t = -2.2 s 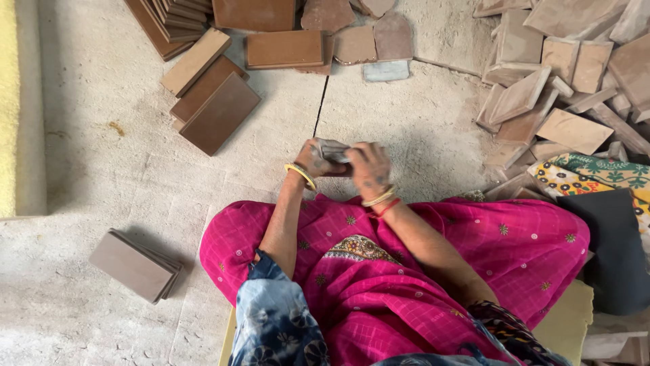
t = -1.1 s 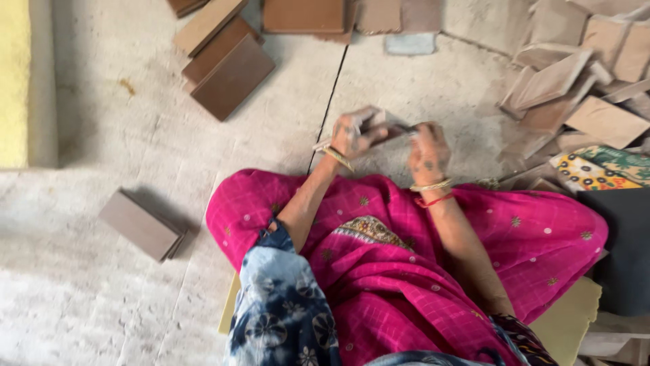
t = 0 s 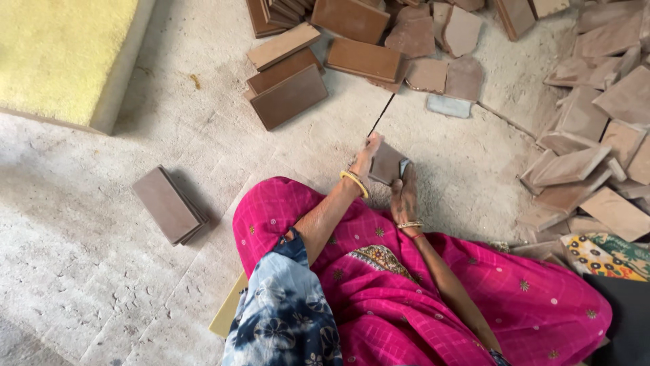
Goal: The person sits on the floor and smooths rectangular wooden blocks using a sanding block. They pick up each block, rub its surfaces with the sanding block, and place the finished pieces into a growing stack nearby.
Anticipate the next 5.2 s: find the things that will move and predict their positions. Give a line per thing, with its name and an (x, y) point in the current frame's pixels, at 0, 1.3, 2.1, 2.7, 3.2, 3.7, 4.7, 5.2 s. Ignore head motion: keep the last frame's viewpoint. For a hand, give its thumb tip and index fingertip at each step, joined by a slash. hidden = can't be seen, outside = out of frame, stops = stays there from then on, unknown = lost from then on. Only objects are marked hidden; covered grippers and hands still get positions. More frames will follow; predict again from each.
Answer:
dusty brown rectangular block: (386, 164) (387, 168) (374, 167) (376, 168) (380, 173) (371, 127) (160, 198) (154, 194)
pale grey sanding block: (404, 169) (375, 160) (391, 168) (394, 161) (403, 164) (412, 166) (409, 160) (408, 161)
left hand: (374, 133)/(384, 134) (352, 136)/(384, 142) (345, 142)/(373, 149) (363, 146)/(378, 153) (384, 156)/(387, 158) (334, 119)/(350, 118) (180, 203)/(157, 211) (202, 183)/(143, 186)
right hand: (398, 176)/(409, 159) (376, 181)/(389, 152) (392, 174)/(406, 155) (393, 164)/(404, 150) (403, 159)/(413, 147) (421, 170)/(420, 155) (411, 164)/(417, 150) (410, 166)/(415, 153)

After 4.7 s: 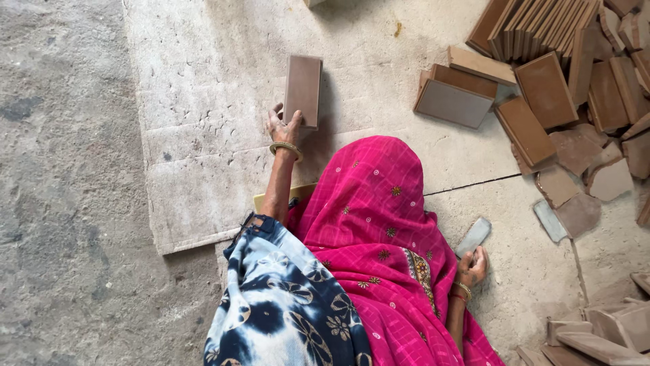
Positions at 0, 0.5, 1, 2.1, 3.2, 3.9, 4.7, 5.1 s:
pale grey sanding block: (472, 238) (472, 238) (470, 243) (474, 260) (488, 278) (482, 279) (474, 277) (475, 278)
brown rectangular block: (453, 104) (453, 104) (453, 104) (480, 225) (474, 224) stops
left hand: (301, 107)/(278, 97) (326, 109)/(291, 72) (431, 105)/(434, 64) (482, 218)/(472, 213) (428, 293)/(430, 292) (420, 292)/(412, 281) (410, 301)/(428, 301) (428, 309)/(442, 290)
right hand: (474, 242)/(483, 237) (472, 243)/(482, 237) (466, 242)/(484, 240) (476, 258)/(495, 262) (493, 287)/(507, 290) (491, 291)/(504, 291) (481, 292)/(491, 293) (482, 294)/(492, 293)

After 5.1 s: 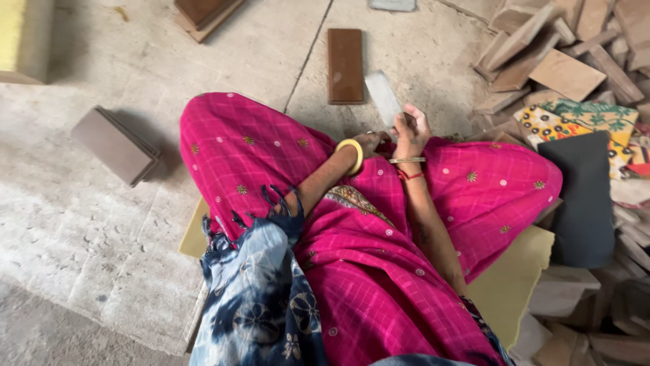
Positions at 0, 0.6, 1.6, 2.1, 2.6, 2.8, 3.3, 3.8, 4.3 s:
pale grey sanding block: (384, 100) (366, 102) (406, 95) (383, 101) (383, 102) (386, 102) (384, 100) (394, 89) (371, 95)
left hand: (395, 157)/(392, 133) (413, 161)/(416, 142) (381, 135)/(375, 122) (301, 117)/(287, 110) (281, 141)/(281, 121) (302, 110)/(307, 90) (332, 143)/(318, 132) (386, 163)/(388, 150) (379, 172)/(381, 154)
right hand: (398, 103)/(406, 94) (393, 120)/(401, 110) (412, 115)/(420, 111) (392, 114)/(399, 104) (392, 116)/(399, 108) (395, 114)/(402, 104) (394, 114)/(399, 105) (403, 103)/(410, 97) (386, 111)/(390, 102)

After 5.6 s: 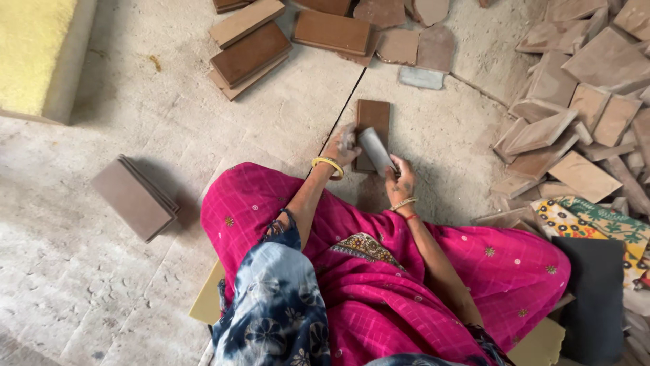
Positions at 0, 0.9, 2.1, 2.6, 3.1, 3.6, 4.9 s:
pale grey sanding block: (377, 151) (392, 151) (380, 123) (378, 147) (388, 133) (391, 138) (382, 108)
left hand: (363, 147)/(357, 118) (359, 157)/(358, 134) (355, 173)/(358, 136) (356, 171)/(358, 144) (362, 171)/(367, 137) (366, 177)/(365, 146) (360, 148)/(358, 128)
right hand: (385, 162)/(391, 148) (400, 165)/(393, 152) (364, 150)/(380, 126) (372, 169)/(378, 151) (368, 159)/(389, 134) (369, 161)/(391, 135) (366, 145)/(379, 116)

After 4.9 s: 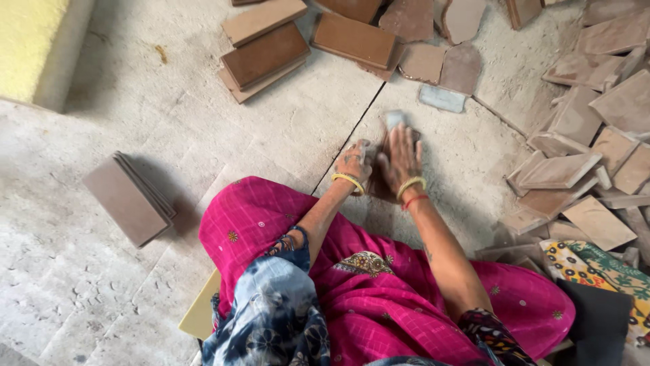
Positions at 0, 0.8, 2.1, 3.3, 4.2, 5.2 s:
pale grey sanding block: (397, 124) (416, 124) (393, 128) (382, 168) (383, 154) (374, 192)
left hand: (369, 162)/(369, 140) (373, 167)/(375, 152) (357, 146)/(367, 135) (275, 93)/(273, 87) (301, 96)/(303, 94) (373, 172)/(378, 162)
right hand: (376, 161)/(393, 132) (385, 145)/(414, 126) (380, 157)/(394, 131) (368, 197)/(382, 169) (369, 184)/(385, 159) (387, 217)/(378, 199)

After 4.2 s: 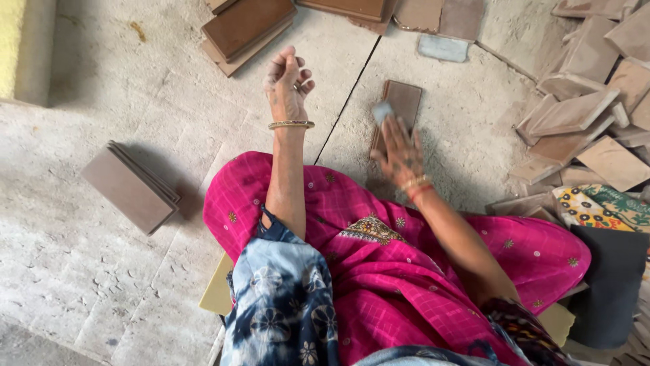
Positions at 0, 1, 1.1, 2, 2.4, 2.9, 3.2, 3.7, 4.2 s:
pale grey sanding block: (384, 115) (378, 156) (377, 155) (376, 155) (376, 154) (375, 152) (372, 154) (373, 153) (417, 160)
brown rectangular block: (398, 118) (395, 120) (395, 120) (394, 121) (394, 121) (394, 121) (391, 121) (375, 95) (390, 131)
left hand: (292, 59)/(294, 58) (375, 136)/(379, 125) (377, 136)/(379, 126) (365, 105)/(360, 106) (363, 101)/(358, 100) (366, 106)/(367, 94) (384, 124)/(411, 119) (372, 120)/(357, 72) (367, 159)/(365, 147)
right hand: (372, 148)/(386, 120) (393, 180)/(382, 163) (392, 180)/(382, 163) (393, 182)/(380, 162) (392, 183)/(381, 160) (391, 179)/(379, 158) (382, 177)/(376, 162) (386, 172)/(381, 155) (418, 170)/(424, 153)

